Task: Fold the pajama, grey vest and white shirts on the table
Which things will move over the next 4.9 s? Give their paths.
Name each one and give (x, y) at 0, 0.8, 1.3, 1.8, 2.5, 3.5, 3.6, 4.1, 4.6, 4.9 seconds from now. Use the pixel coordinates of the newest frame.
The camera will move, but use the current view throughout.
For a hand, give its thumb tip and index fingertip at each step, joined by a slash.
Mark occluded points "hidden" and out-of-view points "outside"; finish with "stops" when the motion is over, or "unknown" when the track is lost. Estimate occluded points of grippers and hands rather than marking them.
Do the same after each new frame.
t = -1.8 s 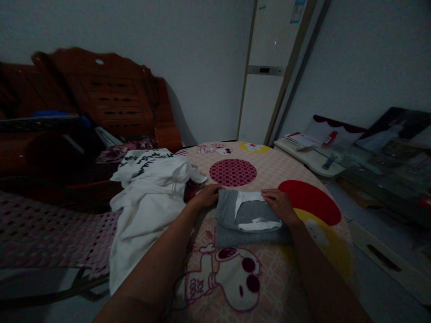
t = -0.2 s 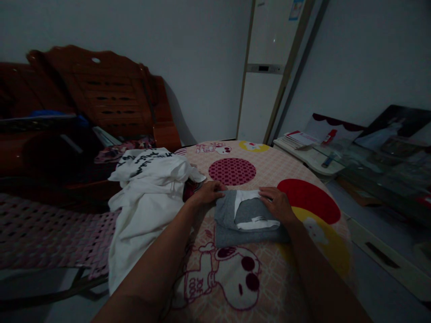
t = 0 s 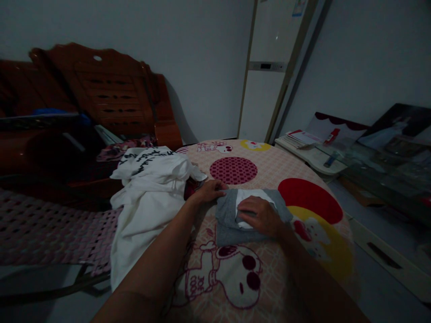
left hand: (225, 195)/(225, 191) (225, 195)/(225, 191) (229, 192)/(235, 187) (243, 200)/(249, 194) (252, 205)/(260, 197) (257, 213)/(261, 202) (256, 213)/(261, 203) (250, 209)/(251, 195) stops
right hand: (240, 215)/(237, 213) (230, 220)/(227, 223) (226, 228)/(226, 228) (266, 191)/(265, 198) (274, 201)/(274, 202) (256, 200)/(253, 189) stops

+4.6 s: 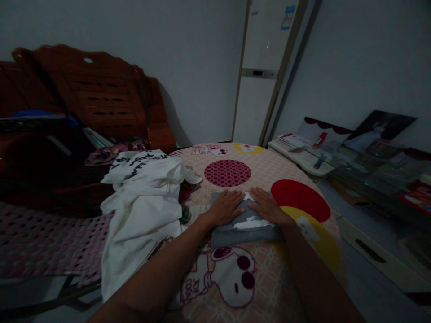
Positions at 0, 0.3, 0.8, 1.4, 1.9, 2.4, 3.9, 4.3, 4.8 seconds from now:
grey vest with white print: (247, 218) (247, 218) (247, 218) (245, 218) (246, 216) (247, 214) (296, 181) (295, 183) (299, 185)
left hand: (244, 210)/(246, 197) (244, 211)/(246, 197) (234, 200)/(235, 187) (223, 191)/(223, 193) (224, 197)/(220, 193) (226, 196)/(221, 190) (225, 191)/(221, 184) (225, 191)/(224, 187) (216, 188)/(218, 185)

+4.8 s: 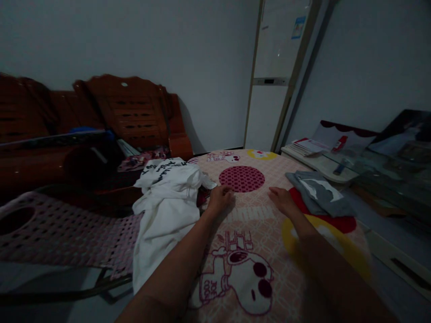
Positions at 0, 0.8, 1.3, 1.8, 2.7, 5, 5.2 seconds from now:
white T-shirt with black lettering: (171, 172) (169, 173) (171, 172) (182, 174) (207, 189) (242, 191) (246, 193)
left hand: (231, 193)/(232, 190) (200, 176)/(209, 180) (206, 177)/(220, 180) (238, 187)/(242, 201) (270, 215)/(271, 232) (250, 206)/(257, 202) (246, 199)/(253, 197)
right hand: (271, 193)/(268, 191) (267, 198)/(264, 194) (267, 198)/(264, 194) (262, 196)/(258, 193) (262, 196)/(256, 189) unknown

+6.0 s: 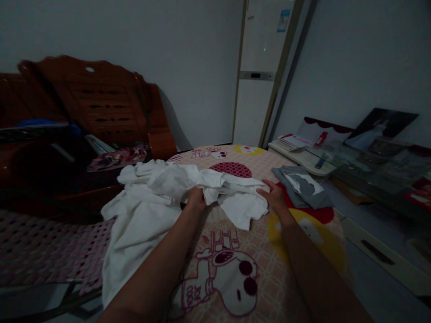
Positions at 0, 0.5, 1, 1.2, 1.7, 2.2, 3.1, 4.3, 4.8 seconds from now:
white T-shirt with black lettering: (228, 191) (232, 191) (233, 190) (231, 190) (241, 194) (238, 198) (240, 202) (232, 184) (232, 183)
left hand: (211, 181)/(211, 177) (224, 201)/(222, 182) (212, 195)/(216, 185) (220, 197)/(222, 185) (232, 188)/(232, 187) (231, 187)/(232, 188) (223, 187)/(220, 176) (210, 185)/(209, 177) (219, 175)/(209, 170)
right hand: (257, 190)/(259, 181) (272, 186)/(272, 184) (260, 191)/(261, 185) (252, 198)/(252, 188) (265, 184)/(266, 179) (251, 191)/(249, 187) (261, 202)/(257, 184) (263, 182)/(262, 180) (250, 196)/(246, 190)

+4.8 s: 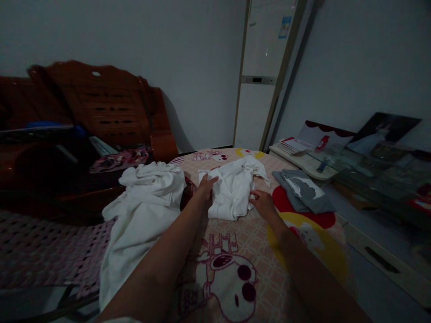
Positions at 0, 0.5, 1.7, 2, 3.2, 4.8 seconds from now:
white T-shirt with black lettering: (232, 187) (230, 180) (230, 182) (229, 183) (233, 189) (245, 207)
right hand: (251, 200)/(247, 193) (251, 202)/(248, 193) (259, 196)/(256, 189) (264, 192)/(263, 190) (278, 194)/(279, 198) (295, 198)/(297, 203)

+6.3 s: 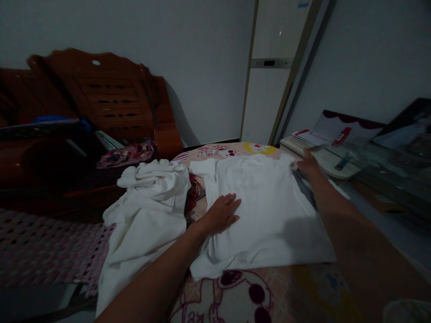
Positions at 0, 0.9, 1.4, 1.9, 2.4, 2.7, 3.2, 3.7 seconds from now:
left hand: (237, 218)/(240, 202) (238, 216)/(240, 201) (237, 216)/(240, 201) (237, 216)/(240, 201) (216, 192)/(219, 185) (204, 188)/(207, 183) (206, 189)/(207, 185) (214, 189)/(212, 179)

